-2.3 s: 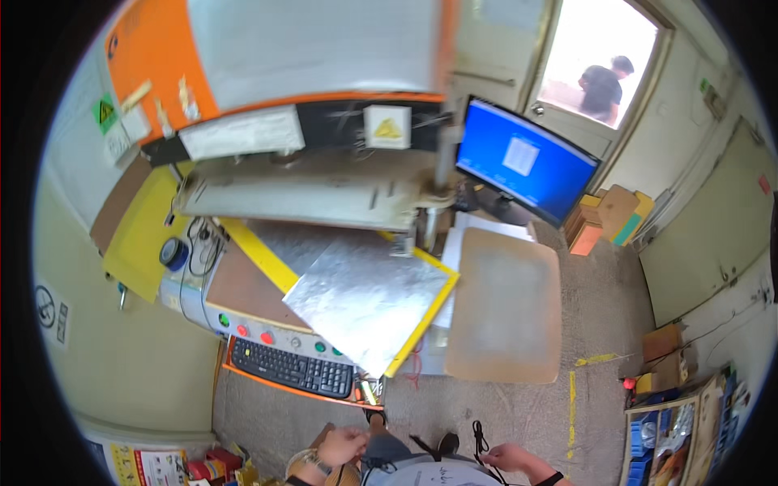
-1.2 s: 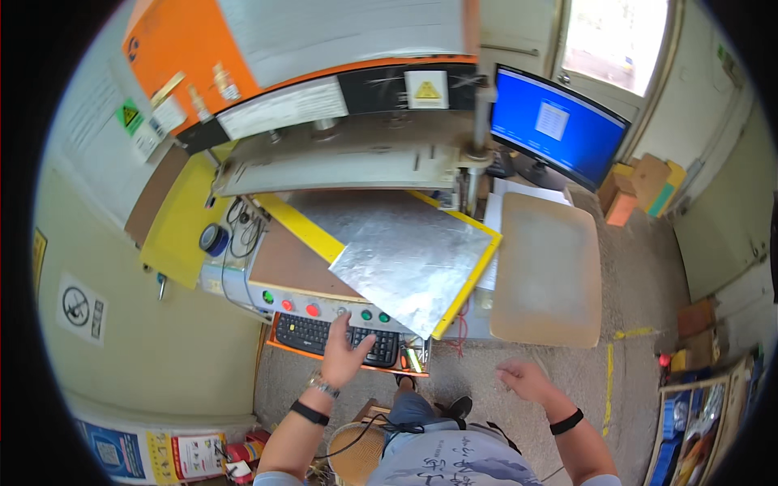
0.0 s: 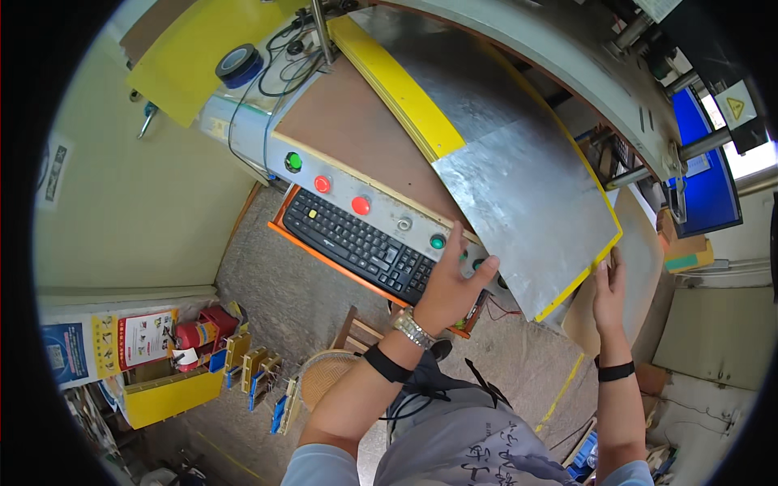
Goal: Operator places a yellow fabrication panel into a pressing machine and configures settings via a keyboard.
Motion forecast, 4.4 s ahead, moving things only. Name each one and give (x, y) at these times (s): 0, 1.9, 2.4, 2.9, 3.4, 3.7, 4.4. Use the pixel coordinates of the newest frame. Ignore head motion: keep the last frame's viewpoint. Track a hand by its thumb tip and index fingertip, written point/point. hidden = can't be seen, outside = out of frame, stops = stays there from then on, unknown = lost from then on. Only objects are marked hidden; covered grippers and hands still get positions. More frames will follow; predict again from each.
left hand: (494, 264)/(456, 223) (336, 139)/(346, 144) (340, 148)/(350, 149) (378, 211)/(379, 211) (449, 234)/(429, 167) (457, 246)/(445, 164) (427, 248)/(415, 191)
right hand: (601, 263)/(612, 246) (596, 350)/(576, 358) (592, 346)/(576, 353) (582, 363)/(565, 357) (578, 303)/(582, 293) (601, 250)/(615, 242) (595, 269)/(602, 262)

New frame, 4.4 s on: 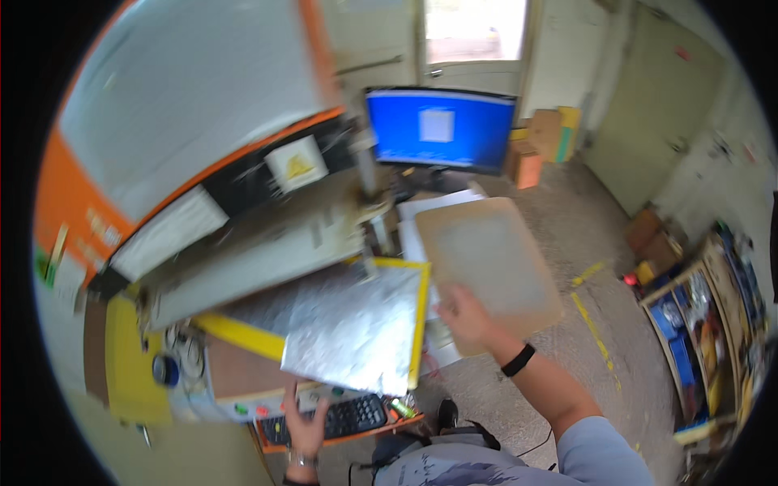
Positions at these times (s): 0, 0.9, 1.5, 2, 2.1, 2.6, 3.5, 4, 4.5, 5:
left hand: (327, 405)/(295, 382) (363, 429)/(365, 425) (388, 419)/(391, 415) (407, 436)/(406, 431) (412, 437)/(411, 430) (450, 422)/(442, 423) (521, 411)/(511, 412) (566, 334)/(560, 342) (569, 282)/(567, 290) (584, 314)/(583, 321)
right hand: (436, 308)/(443, 291) (487, 413)/(490, 410) (505, 455)/(508, 458) (542, 439)/(542, 438) (552, 445)/(552, 445) (576, 436)/(572, 437) (627, 344)/(625, 349) (636, 292)/(636, 294) (633, 243)/(632, 245) (572, 170)/(570, 173)

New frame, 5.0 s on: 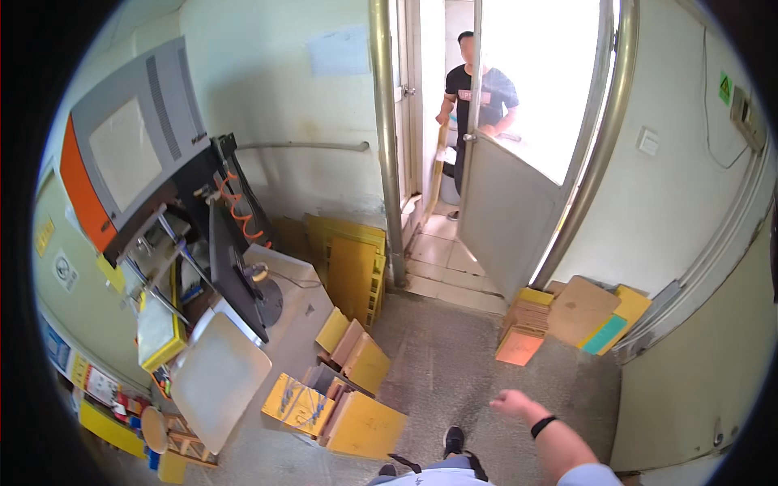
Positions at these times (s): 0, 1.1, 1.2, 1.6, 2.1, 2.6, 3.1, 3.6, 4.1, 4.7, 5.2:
long yellow panel with small drilled holes: (438, 164) (438, 164) (438, 164) (481, 206) (477, 340) outside outside hidden hidden (113, 419) (120, 406)
right hand: (489, 405)/(495, 404) (495, 202)/(507, 198) (497, 191)/(513, 187) (501, 196)/(501, 197) (488, 296)/(481, 292) outside unknown

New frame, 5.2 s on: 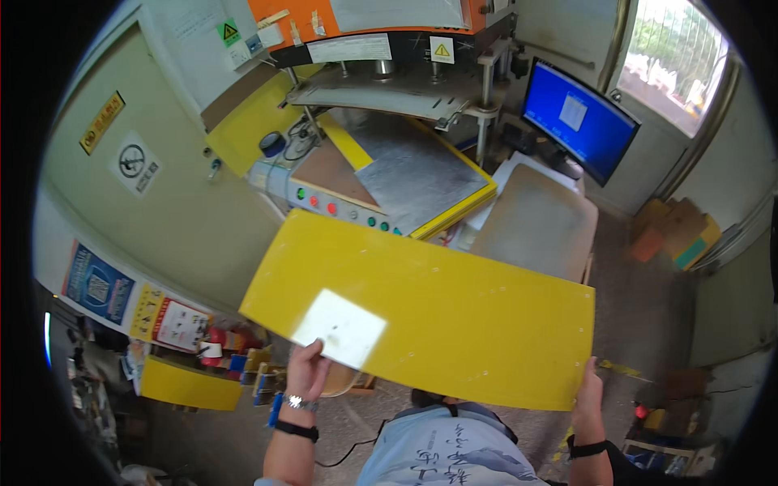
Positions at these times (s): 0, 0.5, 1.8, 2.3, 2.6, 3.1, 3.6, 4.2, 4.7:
long yellow panel with small drilled holes: (425, 318) (444, 281) (409, 186) (398, 173) (402, 169) (401, 157) (399, 160) (407, 178) (409, 183)
left hand: (317, 342)/(317, 324) (337, 275)/(347, 276) (323, 155)/(345, 165) (328, 135)/(339, 136) (332, 134)/(340, 135) (333, 131)/(343, 135) (333, 133)/(345, 139) (334, 145)/(332, 151) (332, 147)/(332, 151)
right hand: (593, 358)/(570, 363) (592, 368)/(569, 366) (536, 298)/(526, 304) (485, 248)/(485, 262) (484, 235)/(490, 241) (473, 206)/(494, 217) (461, 194)/(484, 203) (471, 222)/(469, 245) (451, 222)/(448, 254)

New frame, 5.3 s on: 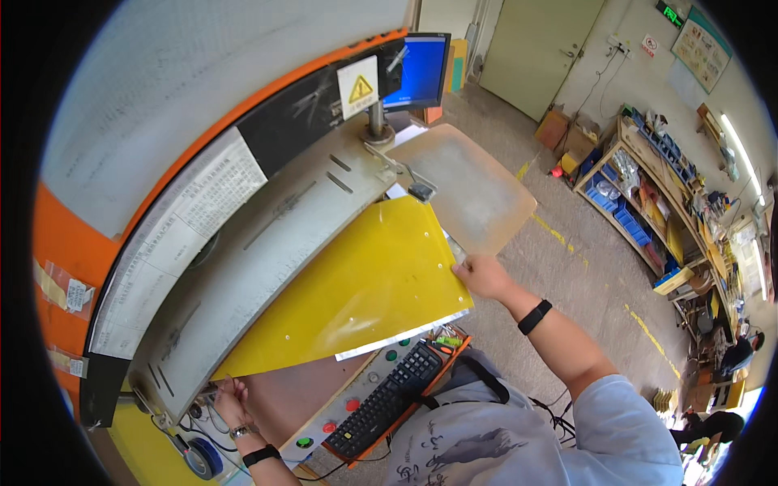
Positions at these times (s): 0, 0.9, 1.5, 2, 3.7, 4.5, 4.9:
long yellow panel with small drilled holes: (353, 292) (353, 281) (313, 276) stops
left hand: (224, 376)/(228, 379) (232, 372)/(241, 376) (321, 403)/(329, 407) (418, 429)/(419, 437) (404, 452)/(400, 450) (350, 433)/(324, 431) (351, 431)/(323, 428)
right hand: (454, 265)/(468, 276) (466, 298)/(475, 311) (469, 318)/(475, 331) (537, 400)/(546, 405) (526, 379)/(522, 379) (416, 401)/(404, 386) (413, 405)/(401, 393)

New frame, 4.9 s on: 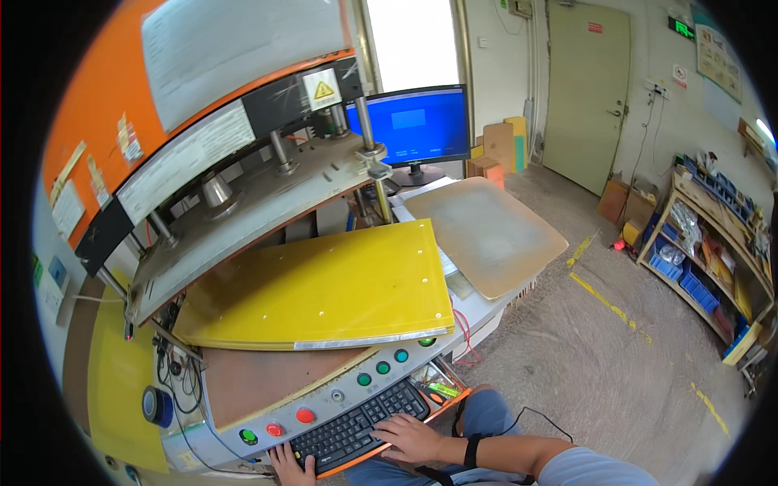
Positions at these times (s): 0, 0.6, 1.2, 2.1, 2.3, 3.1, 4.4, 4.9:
right hand: (385, 453)/(377, 435) (381, 448)/(375, 431) (392, 449)/(382, 431) (425, 428)/(419, 411) (415, 427)/(411, 410) (398, 425)/(396, 409) (419, 418)/(411, 399) (401, 426)/(397, 407)

